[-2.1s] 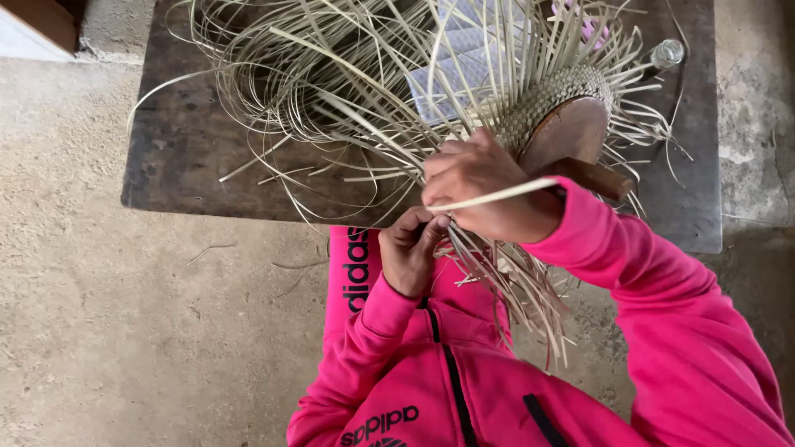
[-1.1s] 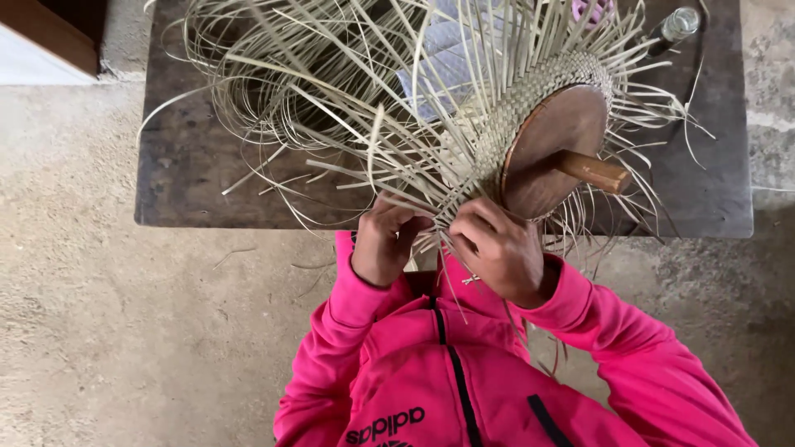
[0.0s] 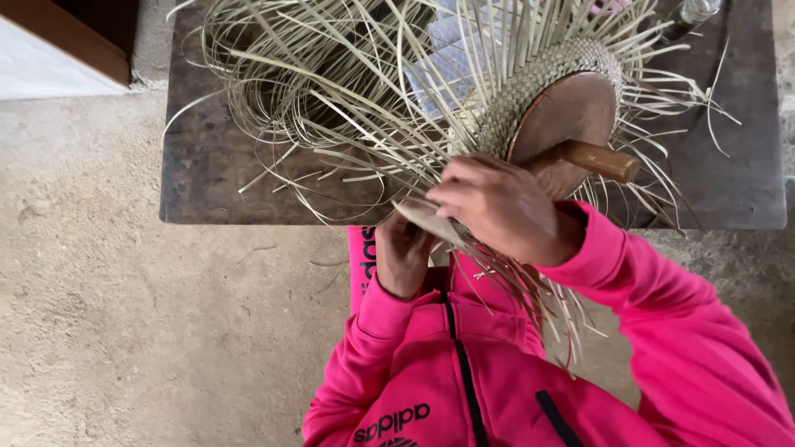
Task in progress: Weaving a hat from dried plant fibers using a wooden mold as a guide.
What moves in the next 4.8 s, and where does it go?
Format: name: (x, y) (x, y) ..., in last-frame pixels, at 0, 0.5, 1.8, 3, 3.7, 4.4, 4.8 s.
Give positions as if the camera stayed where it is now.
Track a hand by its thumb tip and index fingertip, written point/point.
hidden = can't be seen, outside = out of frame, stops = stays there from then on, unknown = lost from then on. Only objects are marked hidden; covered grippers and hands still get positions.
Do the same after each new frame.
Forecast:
left hand: (445, 218)/(443, 220) (439, 214)/(443, 222) (438, 209)/(436, 228) (439, 209)/(442, 215) (439, 211)/(439, 215) (437, 215)/(443, 207) (419, 227)/(443, 207)
right hand: (431, 202)/(439, 202) (413, 198)/(423, 194) (420, 196)/(418, 211) (418, 199)/(435, 189) (461, 222)/(455, 215) stops

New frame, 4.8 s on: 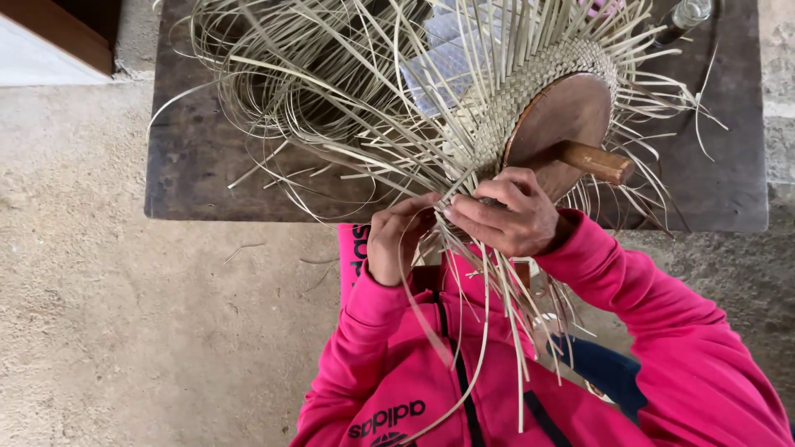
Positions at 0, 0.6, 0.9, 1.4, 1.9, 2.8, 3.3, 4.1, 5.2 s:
partly woven straw hat on wooden mold: (529, 129) (527, 128) (526, 130) (534, 122) (527, 125) (551, 120) (550, 124) (551, 124) (558, 124)
left hand: (417, 221)/(440, 202) (444, 203)/(445, 211) (443, 201)/(444, 219) (442, 198)/(439, 204) (449, 190)/(448, 206) (443, 201)/(447, 209) (433, 195)/(434, 206) (438, 181)/(442, 200) (457, 180)/(453, 177)
right hand: (461, 214)/(454, 212) (459, 216)/(452, 214) (457, 208)/(451, 206) (432, 197)/(443, 184) (447, 215)/(454, 208) (439, 184)/(445, 180) (450, 191)/(452, 200) (448, 188)/(455, 185) (444, 162)/(467, 158)

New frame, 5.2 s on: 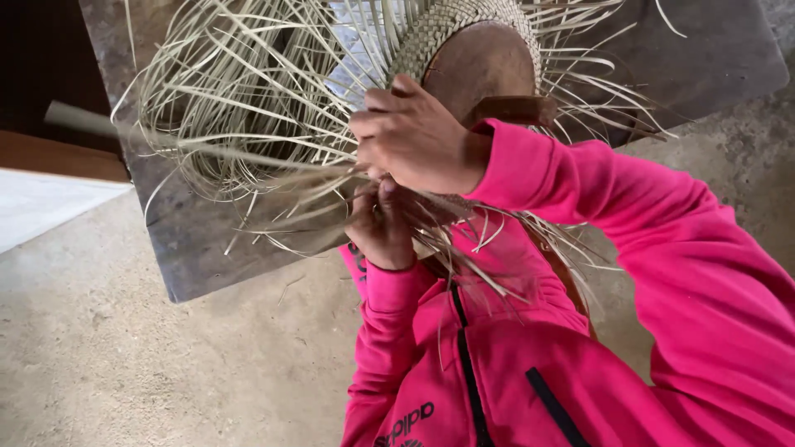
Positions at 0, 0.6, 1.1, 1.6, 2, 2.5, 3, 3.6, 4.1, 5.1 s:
left hand: (383, 185)/(384, 181) (384, 180)/(388, 176) (388, 177)/(370, 162) (388, 182)/(380, 171) (383, 171)/(393, 181) (398, 176)/(388, 185) (396, 174)/(385, 183) (394, 175)/(390, 187) (381, 177)/(386, 184) (381, 164)/(388, 179)
right hand: (367, 172)/(385, 160) (391, 188)/(394, 185) (367, 153)/(382, 162) (383, 173)/(396, 182) (355, 150)/(366, 150) (378, 152)/(386, 159) (378, 140)/(389, 157) (376, 171)/(381, 158) (366, 168)/(376, 161) (378, 132)/(382, 134)

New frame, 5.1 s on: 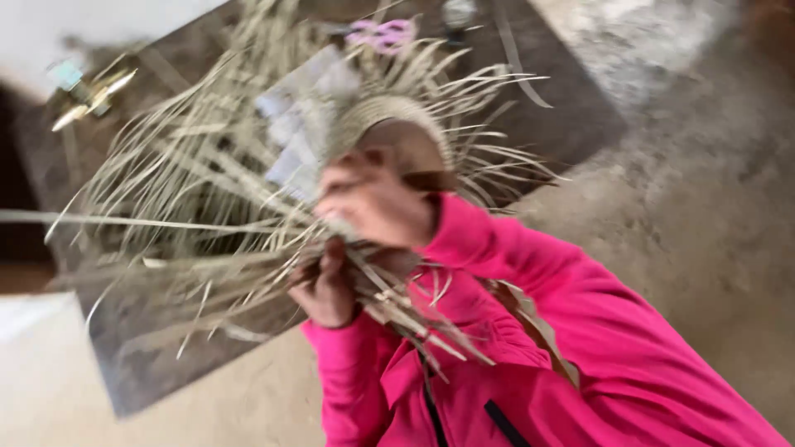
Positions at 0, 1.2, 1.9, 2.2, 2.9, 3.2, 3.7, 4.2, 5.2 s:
partly woven straw hat on wooden mold: (388, 159) (366, 169) (379, 180) (373, 184) (355, 200) (355, 197) (362, 197) (358, 200) (337, 198)
left hand: (330, 241)/(337, 252) (347, 240)/(343, 247) (334, 247)/(334, 236) (335, 278)/(317, 265) (318, 281)/(322, 287) (330, 287)/(304, 297) (321, 278)/(325, 278) (319, 282)/(327, 282) (316, 289)/(340, 311)
right hand: (321, 215)/(324, 216) (311, 258)/(326, 248) (317, 396)/(346, 389) (311, 379)/(311, 375) (375, 380)/(346, 341) (360, 338)/(366, 321) (358, 337)/(364, 325) (361, 336)/(365, 324) (280, 302)/(294, 301)

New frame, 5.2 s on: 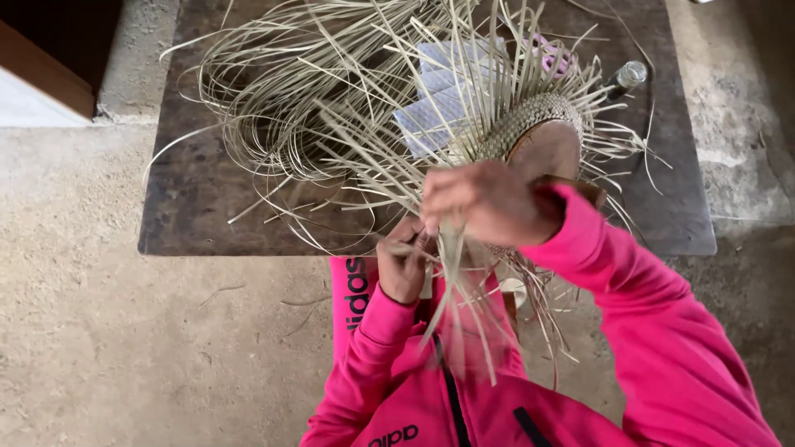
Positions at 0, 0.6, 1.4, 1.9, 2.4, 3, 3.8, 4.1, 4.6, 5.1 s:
partly woven straw hat on wooden mold: (522, 156) (523, 156) (518, 166) (522, 158) (517, 161) (526, 158) (525, 159) (532, 155) stops
left hand: (438, 226)/(444, 256) (433, 227)/(435, 238) (432, 232)/(436, 237) (434, 229)/(425, 237) (438, 221)/(439, 233) (440, 219)/(439, 228) (448, 204)/(446, 224) (433, 212)/(428, 217) (457, 203)/(455, 220) (442, 211)/(450, 207)
right hand: (419, 216)/(426, 223) (422, 233)/(427, 221) (453, 243)/(445, 240) (410, 208)/(422, 200) (451, 241)/(448, 235) (442, 226)/(449, 222) (460, 228)/(456, 224) (432, 185)/(441, 187) (451, 196)/(456, 197) (459, 194)/(469, 192)

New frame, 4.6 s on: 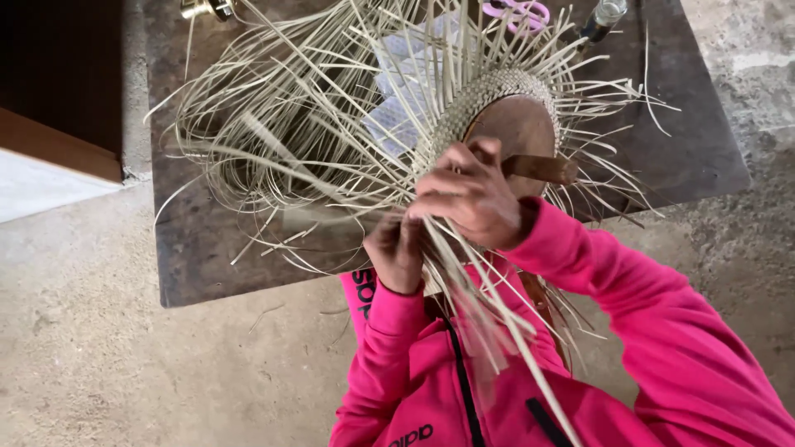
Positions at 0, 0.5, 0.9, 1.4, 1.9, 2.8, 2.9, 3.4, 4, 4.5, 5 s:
partly woven straw hat on wooden mold: (489, 139) (491, 139) (490, 139) (494, 138) (501, 143) (504, 141) (503, 142) (507, 140) (488, 152) (485, 147) (494, 141)
left hand: (420, 209)/(426, 224) (410, 219)/(418, 212) (406, 217)/(419, 216) (412, 214)/(409, 220) (410, 199)/(417, 214) (417, 193)/(421, 206) (421, 190)/(426, 200) (436, 187)/(431, 200) (432, 188)/(420, 175) (430, 198)/(429, 199) (435, 200)/(430, 207)
right hand: (403, 209)/(411, 207) (416, 202)/(427, 196) (416, 211)/(420, 211) (398, 191)/(406, 192) (429, 211)/(434, 209) (431, 202)/(434, 200) (434, 200)/(435, 203) (425, 172)/(428, 175) (458, 245)/(452, 244) (446, 198)/(436, 190) (413, 199)/(413, 190)

